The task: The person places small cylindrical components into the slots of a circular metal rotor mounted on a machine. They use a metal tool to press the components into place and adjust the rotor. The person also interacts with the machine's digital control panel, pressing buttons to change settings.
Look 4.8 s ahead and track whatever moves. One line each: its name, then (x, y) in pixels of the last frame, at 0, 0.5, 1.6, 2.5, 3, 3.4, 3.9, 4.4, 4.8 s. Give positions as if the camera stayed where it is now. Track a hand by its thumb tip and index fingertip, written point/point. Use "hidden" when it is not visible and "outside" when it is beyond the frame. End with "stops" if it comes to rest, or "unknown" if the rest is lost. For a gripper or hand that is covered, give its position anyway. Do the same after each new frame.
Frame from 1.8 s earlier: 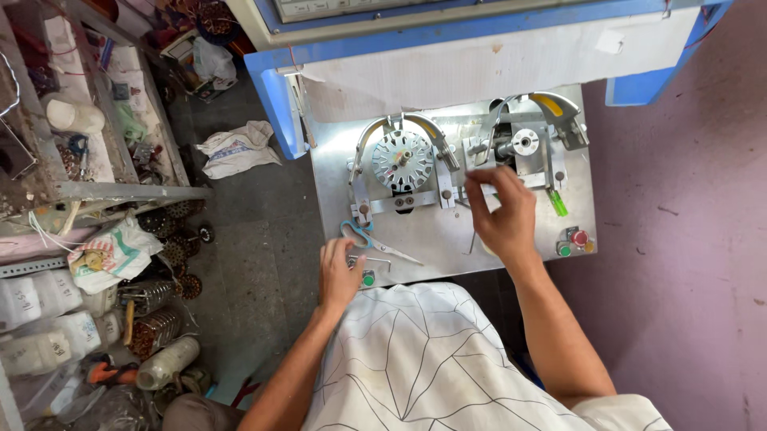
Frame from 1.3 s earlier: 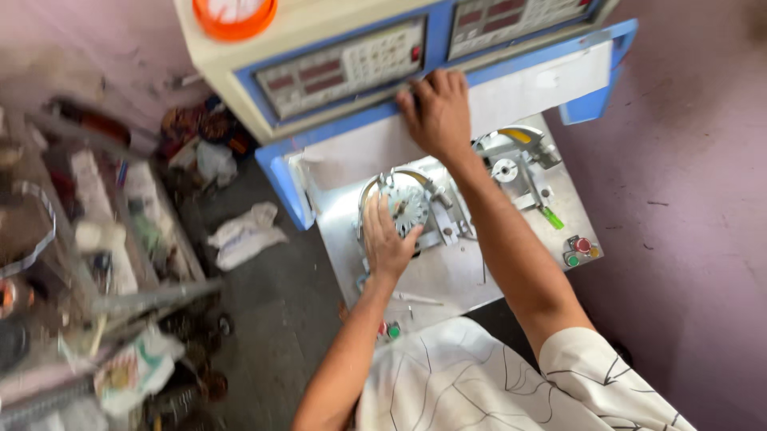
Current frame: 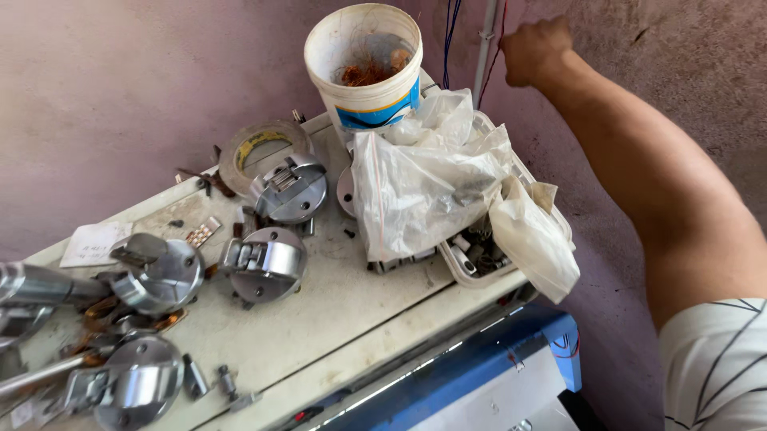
right hand: (520, 72)/(513, 55) (599, 370)/(605, 348) outside outside outside outside outside outside outside

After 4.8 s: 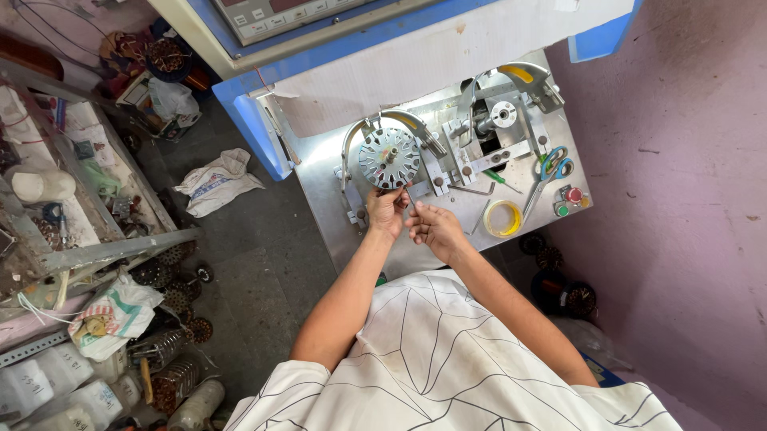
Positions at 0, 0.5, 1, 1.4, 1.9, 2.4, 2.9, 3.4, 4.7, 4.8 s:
left hand: (402, 185)/(398, 179) (397, 182)/(394, 179) (397, 182)/(399, 184) (398, 185)/(395, 182) (397, 184)/(393, 180) (391, 185)/(387, 179) (382, 178)/(378, 173) (407, 192)/(373, 155) (401, 191)/(404, 189) (401, 193)/(403, 188)
right hand: (419, 204)/(413, 214) (413, 198)/(411, 212) (414, 203)/(412, 215) (416, 204)/(418, 214) (413, 209)/(421, 213) (419, 202)/(412, 207) (406, 204)/(409, 204) (409, 205)/(411, 206) (415, 218)/(409, 223) (413, 220)/(410, 222)

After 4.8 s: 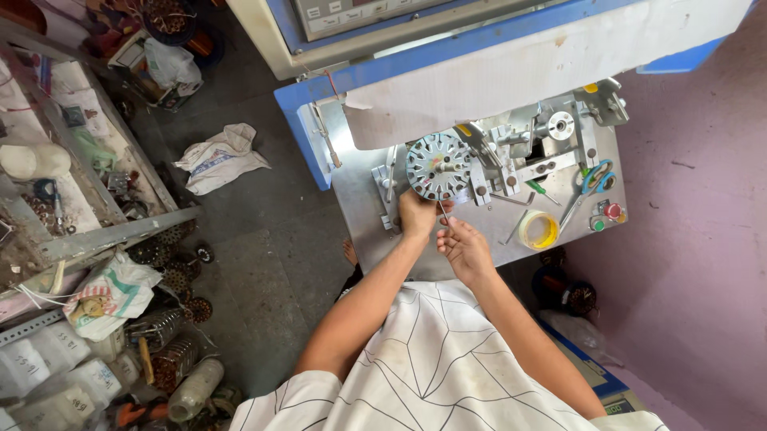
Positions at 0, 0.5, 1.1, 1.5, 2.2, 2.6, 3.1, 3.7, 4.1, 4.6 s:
slotted circular metal rotor with shaft: (437, 166) (432, 156) (425, 151) (419, 158) (423, 155) (417, 152) (446, 159) (436, 151) stops
silver hex key: (443, 212) (442, 208) (451, 206) (444, 212) (439, 217) (444, 210) (470, 229) (473, 234) stops
left hand: (437, 192)/(440, 186) (430, 177)/(433, 174) (430, 176)/(430, 169) (424, 178)/(424, 173) (422, 177)/(422, 172) (420, 175)/(417, 168) (464, 199)/(424, 162) (476, 186)/(437, 139) stops
right hand: (449, 222)/(444, 223) (445, 203)/(439, 214) (445, 204)/(441, 219) (433, 212)/(439, 214) (437, 206)/(435, 221) (432, 206)/(433, 221) (462, 245)/(491, 248) (423, 163)/(422, 143) (421, 159)/(416, 139) (417, 156)/(414, 136)

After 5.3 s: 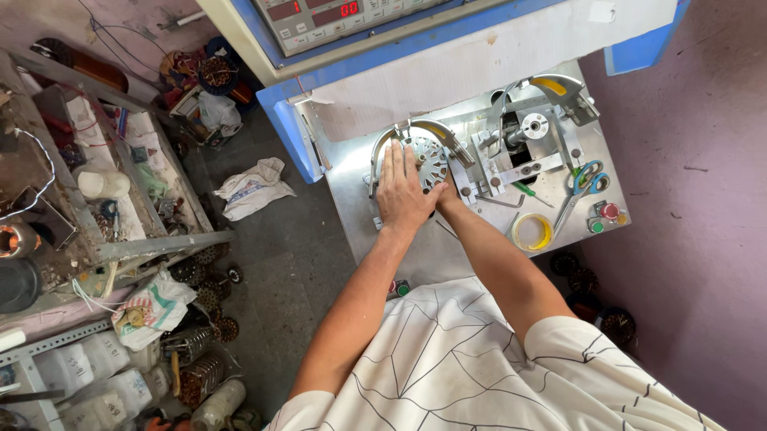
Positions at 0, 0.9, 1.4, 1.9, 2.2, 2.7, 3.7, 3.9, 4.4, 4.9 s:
silver hex key: (445, 227) (445, 227) (445, 227) (445, 227) (445, 227) (445, 227) (445, 227) (445, 227) (458, 244) (439, 220)
left hand: (444, 188)/(405, 148) (443, 189)/(404, 150) (443, 193)/(406, 154) (444, 190)/(406, 151) (444, 191)/(406, 151) (444, 191)/(405, 151) (444, 193)/(407, 154) (446, 193)/(408, 152) (438, 194)/(406, 150) (424, 210)/(425, 205)
right hand: (408, 176)/(404, 157) (407, 180)/(404, 158) (411, 176)/(402, 160) (412, 171)/(405, 157) (406, 180)/(401, 161) (408, 175)/(404, 156) (406, 182)/(405, 156) (404, 196)/(401, 168) (463, 266)/(468, 261) (451, 234)/(454, 230)

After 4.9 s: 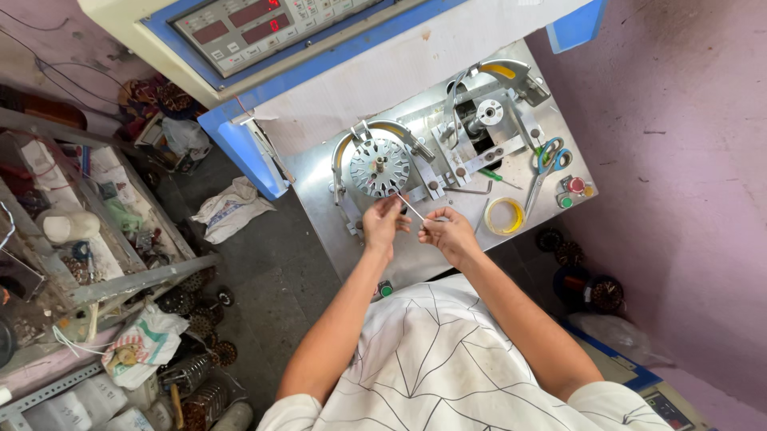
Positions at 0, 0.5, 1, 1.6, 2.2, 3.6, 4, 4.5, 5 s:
slotted circular metal rotor with shaft: (380, 168) (378, 167) (384, 165) (385, 166) (385, 164) (482, 218) (482, 221) (478, 226) (446, 190)
silver hex key: (412, 210) (408, 197) (408, 201) (407, 205) (433, 228) stops
left hand: (397, 201)/(398, 196) (392, 190)/(388, 184) (395, 189)/(390, 183) (387, 189)/(386, 180) (370, 176)/(357, 166) (471, 212)/(497, 193) (468, 217)/(490, 198) (468, 223)/(480, 208) (457, 200)/(444, 209)
right hand: (428, 221)/(431, 217) (422, 208)/(419, 209) (418, 211)/(418, 218) (416, 216)/(421, 219) (419, 182)/(422, 169) (443, 237)/(531, 177) (443, 244)/(532, 183) (440, 251)/(531, 184) (474, 190)/(473, 181)

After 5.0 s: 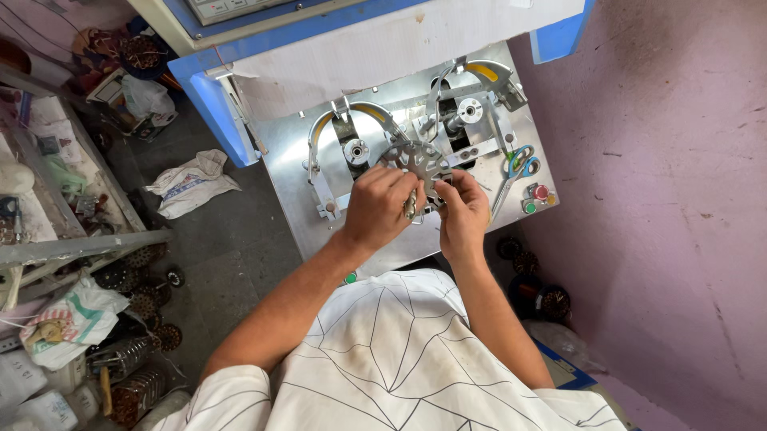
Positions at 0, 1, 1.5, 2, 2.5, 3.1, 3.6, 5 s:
slotted circular metal rotor with shaft: (415, 177) (355, 153) (354, 149) (361, 152) (362, 148) (359, 151) (362, 153) (359, 147)
silver hex key: (398, 220) (398, 220) (398, 220) (398, 220) (396, 217) (383, 187) stops
left hand: (424, 187)/(411, 194) (359, 168)/(359, 159) (348, 164)/(352, 168) (354, 151)/(346, 160) (340, 160)/(348, 164) (369, 177)/(367, 172) (369, 179)/(363, 169) (386, 171)/(338, 125)
right hand: (441, 184)/(442, 175) (361, 145)/(362, 121) (359, 142)/(359, 123) (381, 164)/(385, 130) (406, 225)/(410, 221) (396, 196)/(397, 196) (386, 203)/(389, 196) (396, 186)/(392, 195)

